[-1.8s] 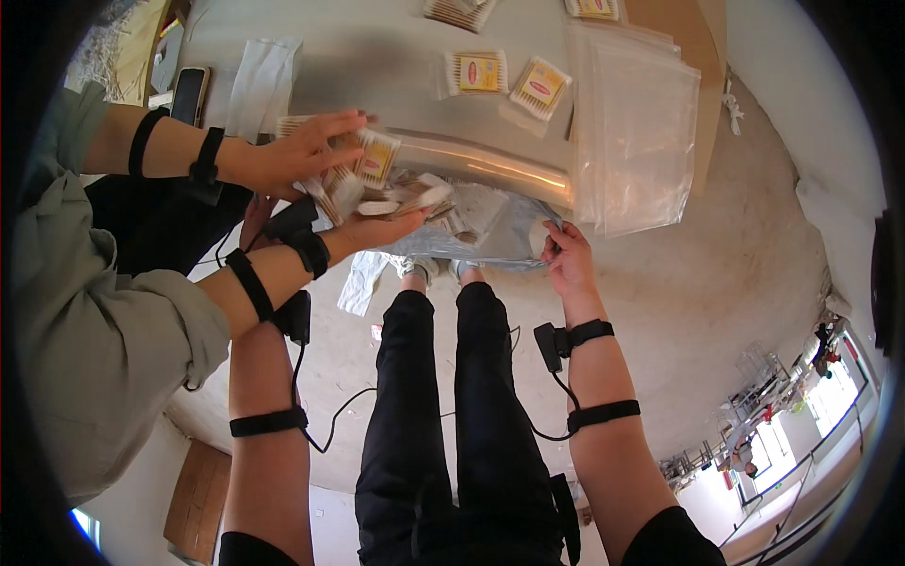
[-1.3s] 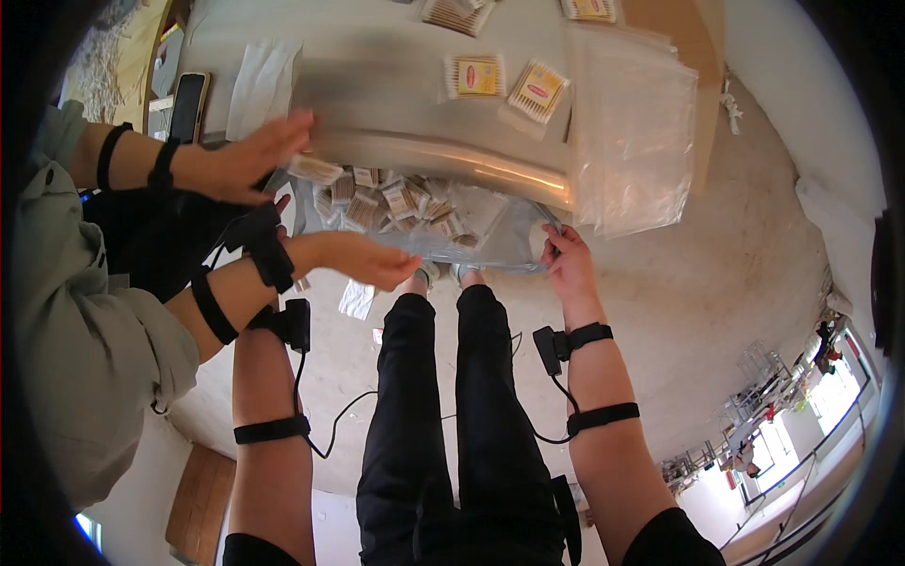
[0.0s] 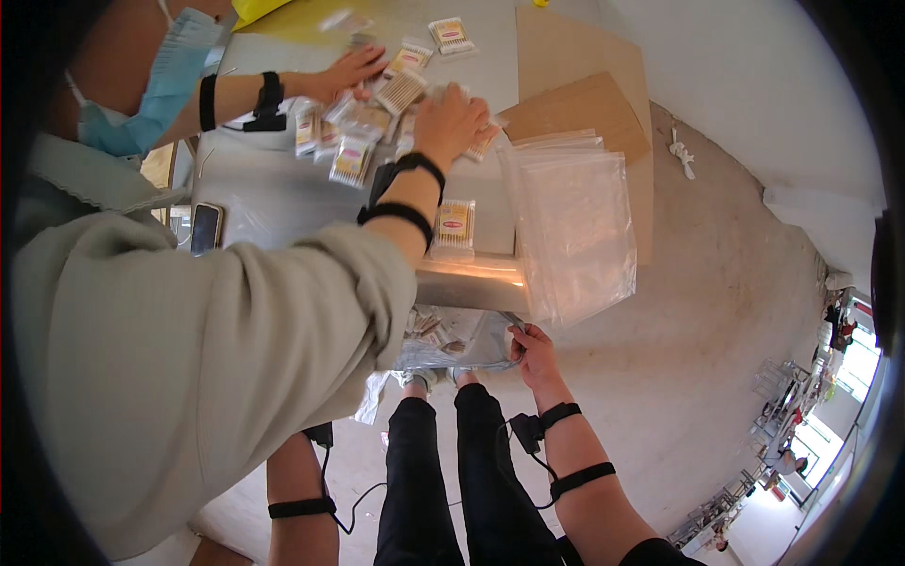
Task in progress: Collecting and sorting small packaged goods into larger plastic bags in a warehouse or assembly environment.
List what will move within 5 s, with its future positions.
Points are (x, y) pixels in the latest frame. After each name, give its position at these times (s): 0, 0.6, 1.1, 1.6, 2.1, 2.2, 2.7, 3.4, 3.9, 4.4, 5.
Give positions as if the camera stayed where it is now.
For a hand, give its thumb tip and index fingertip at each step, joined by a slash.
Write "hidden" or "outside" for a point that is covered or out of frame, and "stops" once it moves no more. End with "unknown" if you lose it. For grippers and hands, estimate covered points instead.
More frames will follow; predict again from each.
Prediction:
gray plastic bag of cotton swab packets: (445, 337) (428, 338) (423, 339) (409, 343) (421, 335) (414, 337) (430, 337) (421, 336) (413, 336) (409, 335) (409, 344)
left hand: (486, 145)/(491, 117) (417, 211)/(429, 201) (415, 300)/(431, 301) (421, 285)/(441, 300) (486, 144)/(493, 127) (482, 104)/(484, 88) (468, 160)/(489, 141) (481, 138)/(492, 117) (416, 268)/(435, 254) (310, 333)/(306, 317) (331, 372)/(332, 376)
right hand: (517, 329)/(517, 332) (511, 329)/(509, 332) (524, 322)/(519, 326) (522, 325)/(517, 329) (528, 325)/(523, 329) (518, 325)/(513, 329) (518, 325)/(514, 329) (523, 326)/(517, 329) (521, 326)/(516, 330) (521, 332)/(517, 336) (483, 391)/(486, 402)

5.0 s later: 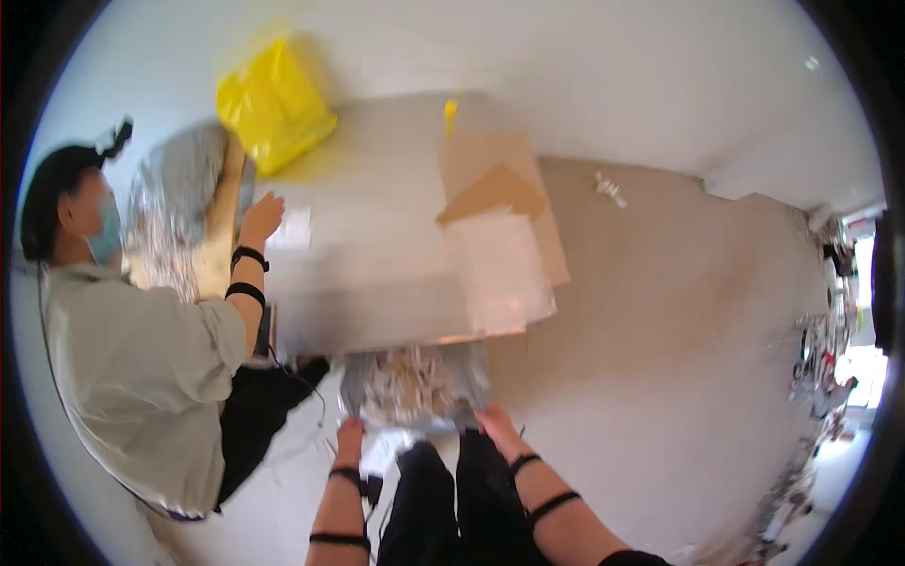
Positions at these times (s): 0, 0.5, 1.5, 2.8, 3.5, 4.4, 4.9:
gray plastic bag of cotton swab packets: (413, 388) (497, 444) outside outside outside outside outside
left hand: (359, 421)/(360, 427) (433, 473)/(426, 474) outside outside outside outside unknown
right hand: (475, 410)/(480, 419) (543, 542)/(532, 541) outside outside outside outside unknown

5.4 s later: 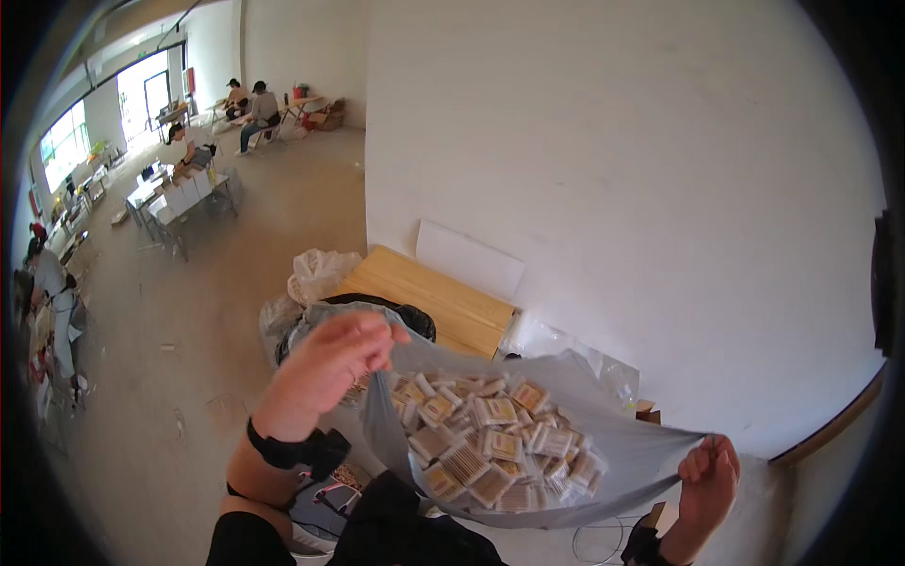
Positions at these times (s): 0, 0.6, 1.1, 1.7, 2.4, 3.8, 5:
gray plastic bag of cotton swab packets: (498, 439) (510, 427) (470, 319) (460, 333) stops
left hand: (378, 335)/(395, 338) (361, 231)/(379, 242) (380, 216)/(383, 229) (361, 284)/(353, 276) (270, 516)/(267, 514) outside outside
right hand: (733, 452)/(715, 447) (762, 350)/(743, 353) (619, 314)/(610, 319) (566, 366)/(570, 364) outside (548, 454)/(546, 458) (529, 474)/(529, 475)

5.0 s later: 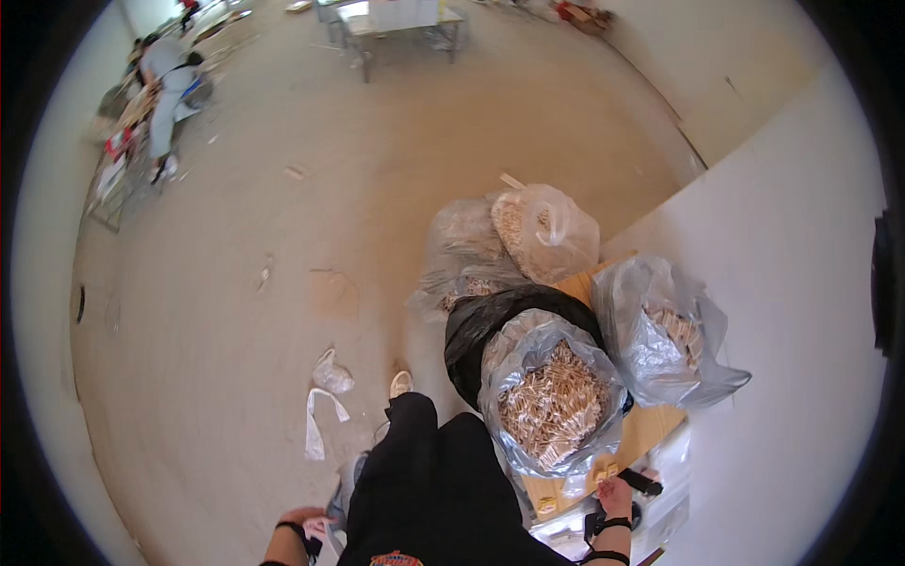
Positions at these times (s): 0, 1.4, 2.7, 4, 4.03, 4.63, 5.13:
left hand: (336, 515)/(335, 522) (316, 407)/(321, 395) (283, 529)/(282, 529) (532, 412)/(545, 409) (534, 417)/(546, 414) (545, 381)/(557, 361) (518, 373)/(532, 351)
right hand: (615, 479)/(614, 479) (567, 487)/(568, 483) (571, 422)/(573, 417) (554, 458)/(567, 451) (550, 454)/(565, 446) (554, 404)/(576, 389) (539, 382)/(562, 364)

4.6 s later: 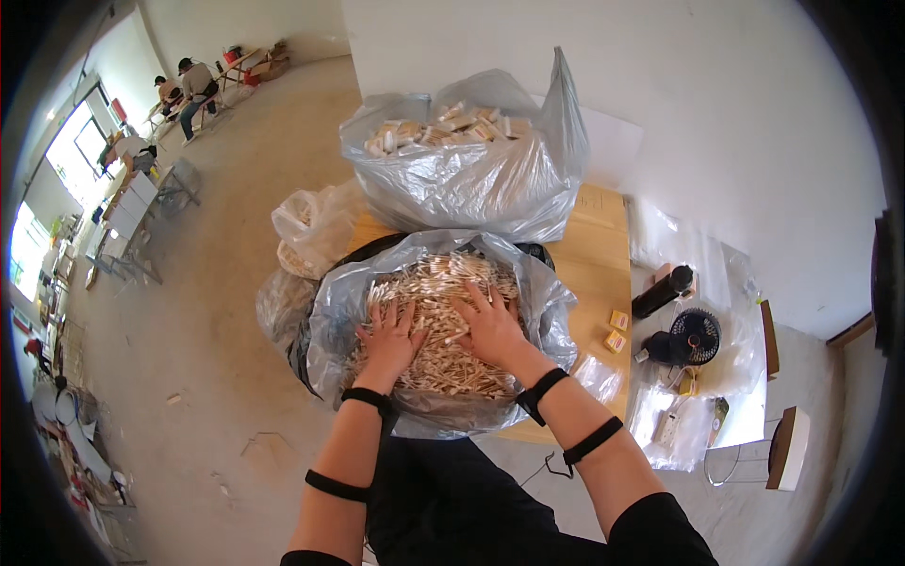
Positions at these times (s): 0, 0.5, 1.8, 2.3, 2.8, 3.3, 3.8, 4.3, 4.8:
gray plastic bag of loose cotton swabs: (441, 328) (443, 330) (443, 336) (446, 338) (440, 341) (442, 354) (438, 349) (444, 335) (438, 337)
left hand: (424, 333)/(411, 303) (397, 356)/(386, 323) (400, 344)/(398, 300) (425, 368)/(410, 322) (400, 397)/(392, 350) (426, 442)/(419, 439) (433, 443)/(427, 422) (437, 392)/(412, 334) (417, 373)/(421, 341)
right hand: (458, 339)/(457, 300) (415, 341)/(413, 299) (481, 306)/(480, 277) (475, 370)/(471, 332) (494, 370)/(490, 339) (601, 355)/(616, 335) (562, 376)/(579, 344) (526, 377)/(528, 348) (450, 178)/(452, 137)

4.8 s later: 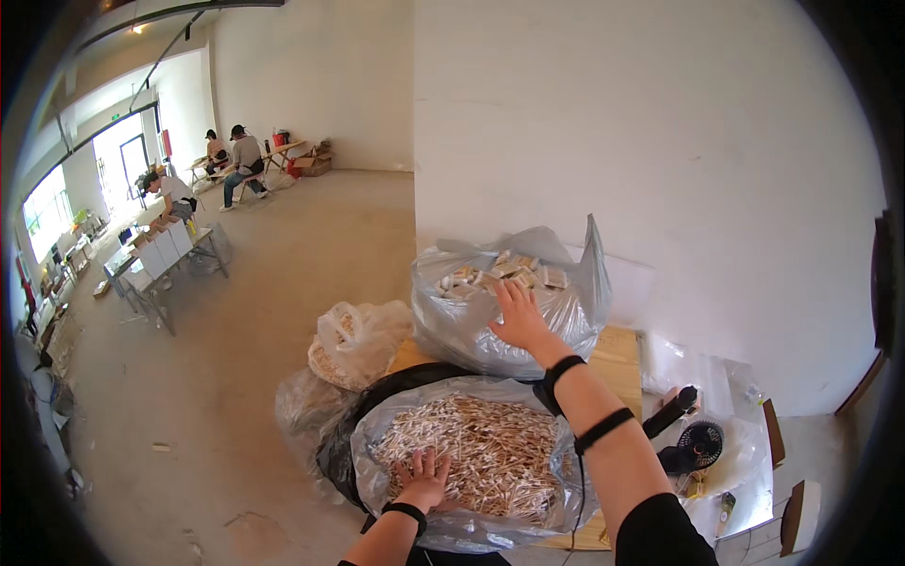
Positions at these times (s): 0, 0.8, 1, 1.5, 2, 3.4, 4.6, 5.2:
small cotton swab packet with yellow label: hidden hidden hidden (486, 450) (479, 491) (490, 474) (494, 479) (482, 472)
left hand: (443, 485)/(448, 458) (459, 503)/(440, 455) (454, 498)/(448, 459) (456, 498)/(445, 459) (472, 477)/(475, 488) (488, 490)/(474, 485) (477, 460)/(472, 467) (461, 462)/(462, 472)
right hand: (493, 319)/(498, 284) (498, 337)/(503, 323) (511, 343)/(516, 322) (499, 448)/(511, 437) (494, 493)/(489, 482) (508, 478)/(507, 463) (510, 455)/(501, 456) (513, 457)/(501, 467)

